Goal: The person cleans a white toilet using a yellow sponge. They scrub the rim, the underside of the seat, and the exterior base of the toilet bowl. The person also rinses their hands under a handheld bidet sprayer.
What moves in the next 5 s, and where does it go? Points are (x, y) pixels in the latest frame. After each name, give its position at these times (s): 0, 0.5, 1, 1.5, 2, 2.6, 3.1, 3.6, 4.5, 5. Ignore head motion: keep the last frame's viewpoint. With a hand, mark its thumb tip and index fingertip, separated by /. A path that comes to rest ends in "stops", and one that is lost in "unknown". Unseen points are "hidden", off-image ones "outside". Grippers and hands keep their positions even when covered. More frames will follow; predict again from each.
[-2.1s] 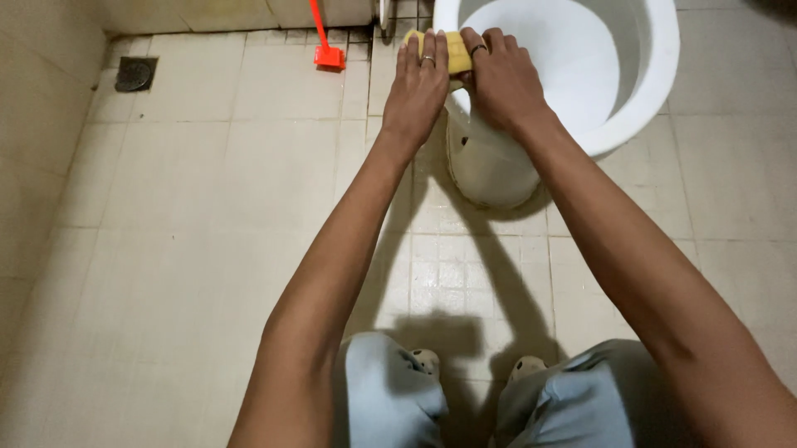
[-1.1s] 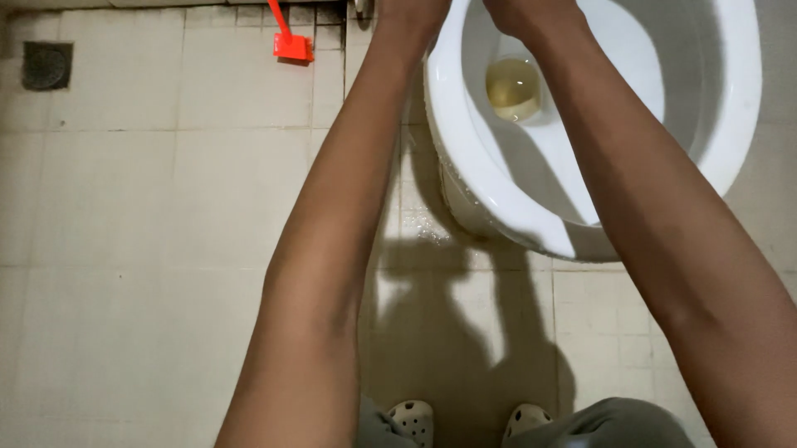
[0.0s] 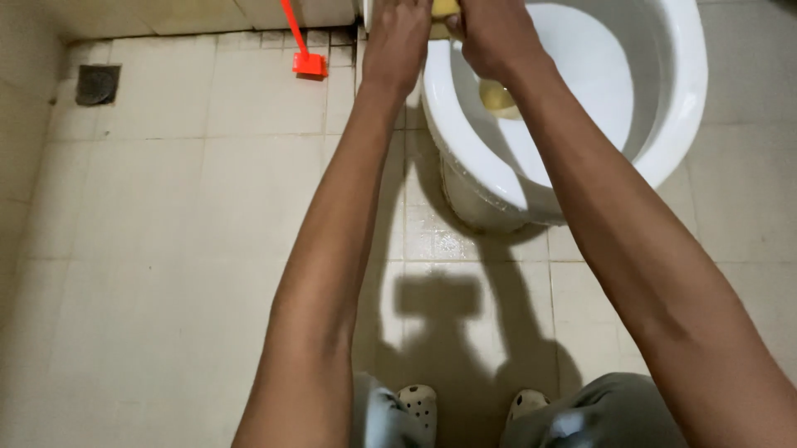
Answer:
yellow sponge: (443, 7) (431, 84) (450, 128) (462, 135) (469, 127) (462, 98) (462, 45) (468, 15) (466, 65) (482, 140)
left hand: (408, 24)/outside (413, 113)/(424, 71) (434, 154)/(443, 113) (450, 159)/(455, 118) (445, 171)/(450, 115) (437, 146)/(444, 85) (445, 79)/(445, 26) (453, 43)/outside (452, 93)/(462, 48) (473, 166)/(477, 123)
right hand: (451, 20)/(457, 11) (452, 106)/(451, 66) (473, 151)/(471, 111) (493, 153)/(487, 111) (491, 152)/(484, 99) (479, 123)/(475, 71) (481, 69)/(478, 14) (485, 37)/outside (490, 89)/(490, 50) (502, 172)/(506, 128)

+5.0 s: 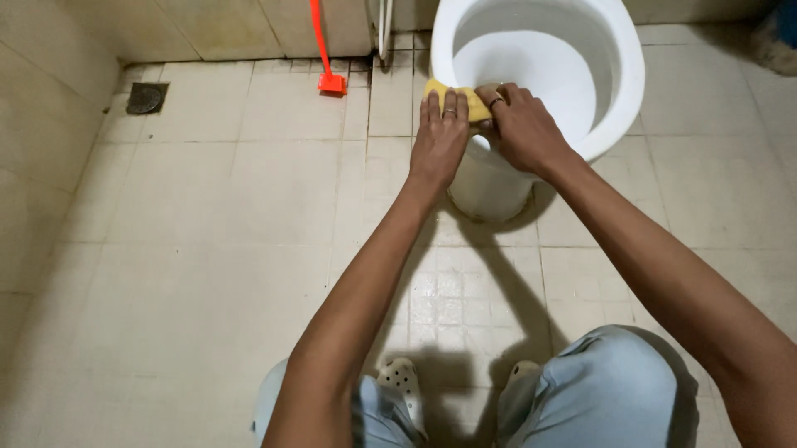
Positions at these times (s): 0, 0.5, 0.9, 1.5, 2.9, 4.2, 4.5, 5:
yellow sponge: (462, 103) (480, 130) (492, 133) (504, 84) outside outside outside outside
left hand: (455, 129)/(457, 90) (464, 158)/(475, 117) (474, 160)/(484, 117) (476, 111)/(496, 66) outside outside outside outside
right hand: (478, 128)/(481, 92) (507, 152)/(500, 115) (513, 157)/(510, 117) (520, 105)/(522, 66) outside unknown

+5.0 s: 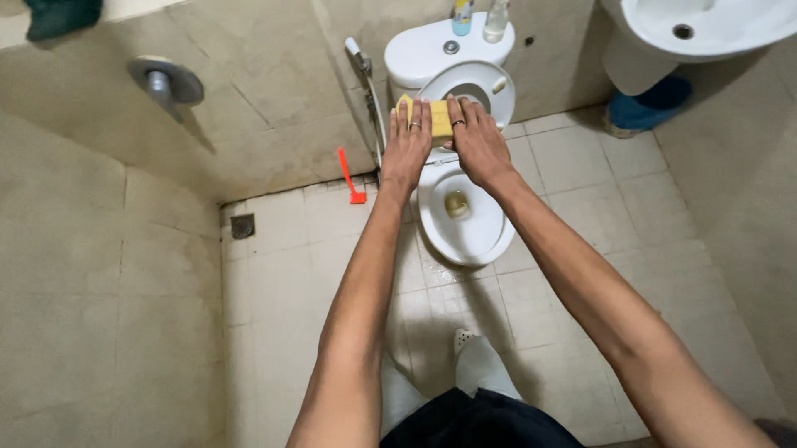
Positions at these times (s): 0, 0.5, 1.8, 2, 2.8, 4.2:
yellow sponge: (435, 119) (423, 110) (419, 138) (419, 140) (388, 170) (418, 220)
left hand: (418, 140)/(425, 99) (413, 128)/(416, 94) (408, 153)/(418, 122) (403, 159)/(419, 126) (378, 183)/(391, 156) (411, 219)/(421, 211)
right hand: (446, 145)/(453, 95) (430, 135)/(439, 91) (419, 158)/(433, 119) (418, 160)/(432, 121) (385, 189)/(398, 158) (413, 233)/(423, 220)

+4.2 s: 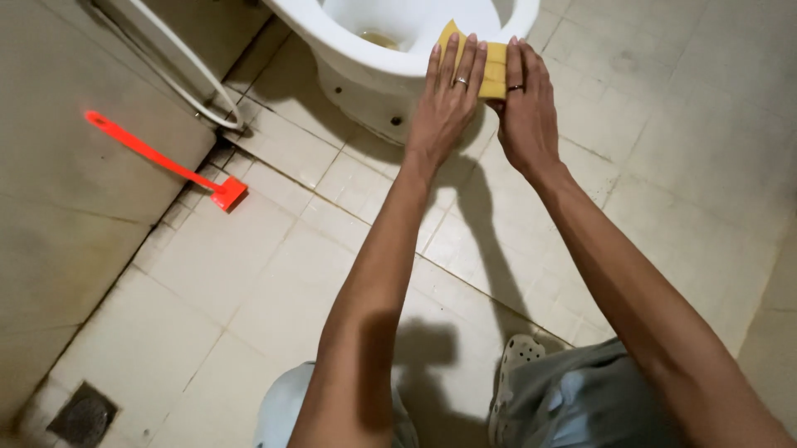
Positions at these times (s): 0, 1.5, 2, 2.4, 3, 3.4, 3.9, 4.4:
yellow sponge: (483, 67) (451, 72) (420, 93) (377, 93) (310, 74) (277, 45) (254, 36) (258, 64)
left hand: (454, 92)/(482, 44) (445, 93)/(470, 59) (404, 107)/(428, 85) (356, 109)/(379, 84) (302, 108)/(307, 68) (271, 88)/(270, 35) (268, 67)/(244, 19) (271, 104)/(251, 55)
right hand: (491, 96)/(514, 41) (468, 104)/(477, 64) (435, 119)/(444, 82) (396, 115)/(391, 80) (348, 93)/(311, 65) (304, 65)/(264, 32) (279, 53)/(251, 18) (283, 78)/(249, 44)

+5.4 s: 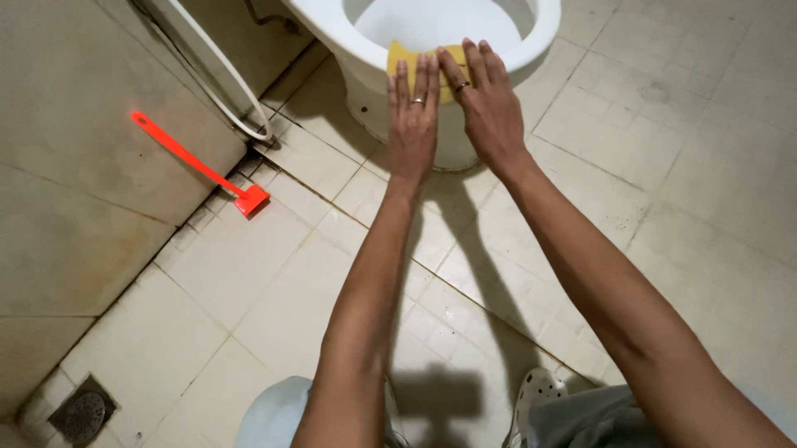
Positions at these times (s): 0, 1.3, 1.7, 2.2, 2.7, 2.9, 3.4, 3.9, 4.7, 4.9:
yellow sponge: (433, 75) (522, 62) (497, 58) (416, 62) (349, 41) (334, 41) (322, 47) (340, 59) (464, 72) (495, 67)
left hand: (406, 106)/(433, 61) (501, 87)/(530, 40) (474, 77)/(497, 40) (390, 82)/(413, 43) (344, 64)/(343, 21) (324, 58)/(323, 18) (304, 74)/(309, 21) (334, 89)/(329, 41) (435, 95)/(458, 51) (466, 92)/(491, 48)
right hand: (483, 92)/(443, 48) (552, 73)/(537, 42) (527, 65)/(508, 39) (461, 76)/(426, 43) (381, 61)/(356, 15) (357, 49)/(345, 16) (344, 57)/(327, 14) (374, 77)/(340, 35) (496, 86)/(472, 51) (525, 83)/(506, 48)

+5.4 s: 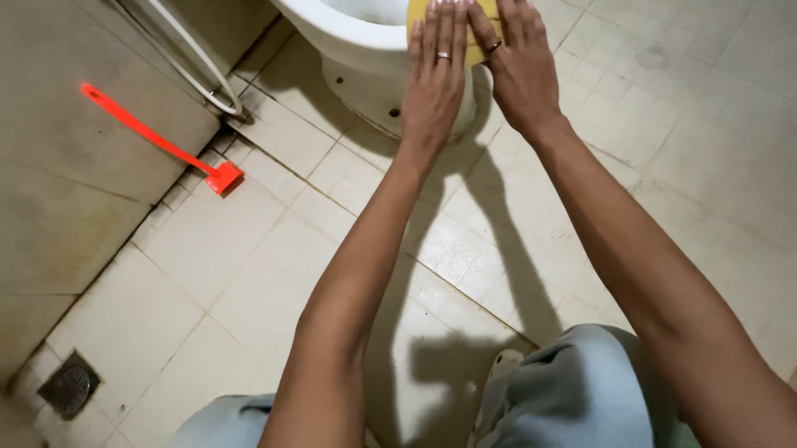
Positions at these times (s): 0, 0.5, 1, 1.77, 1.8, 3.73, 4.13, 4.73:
yellow sponge: (463, 30) (460, 45) (441, 51) (403, 47) (402, 49) (351, 25) (431, 25) (431, 34)
left hand: (440, 60)/(459, 11) (424, 71)/(461, 22) (403, 71)/(434, 28) (370, 60)/(394, 23) (372, 60)/(392, 24) (328, 27)/(338, 7) (395, 23)/(404, 8) (405, 48)/outside
right hand: (485, 53)/(474, 8) (474, 66)/(467, 22) (458, 76)/(446, 29) (437, 79)/(410, 27) (435, 80)/(408, 28) (382, 46)/(372, 14) (443, 33)/(444, 21) (459, 58)/(435, 17)

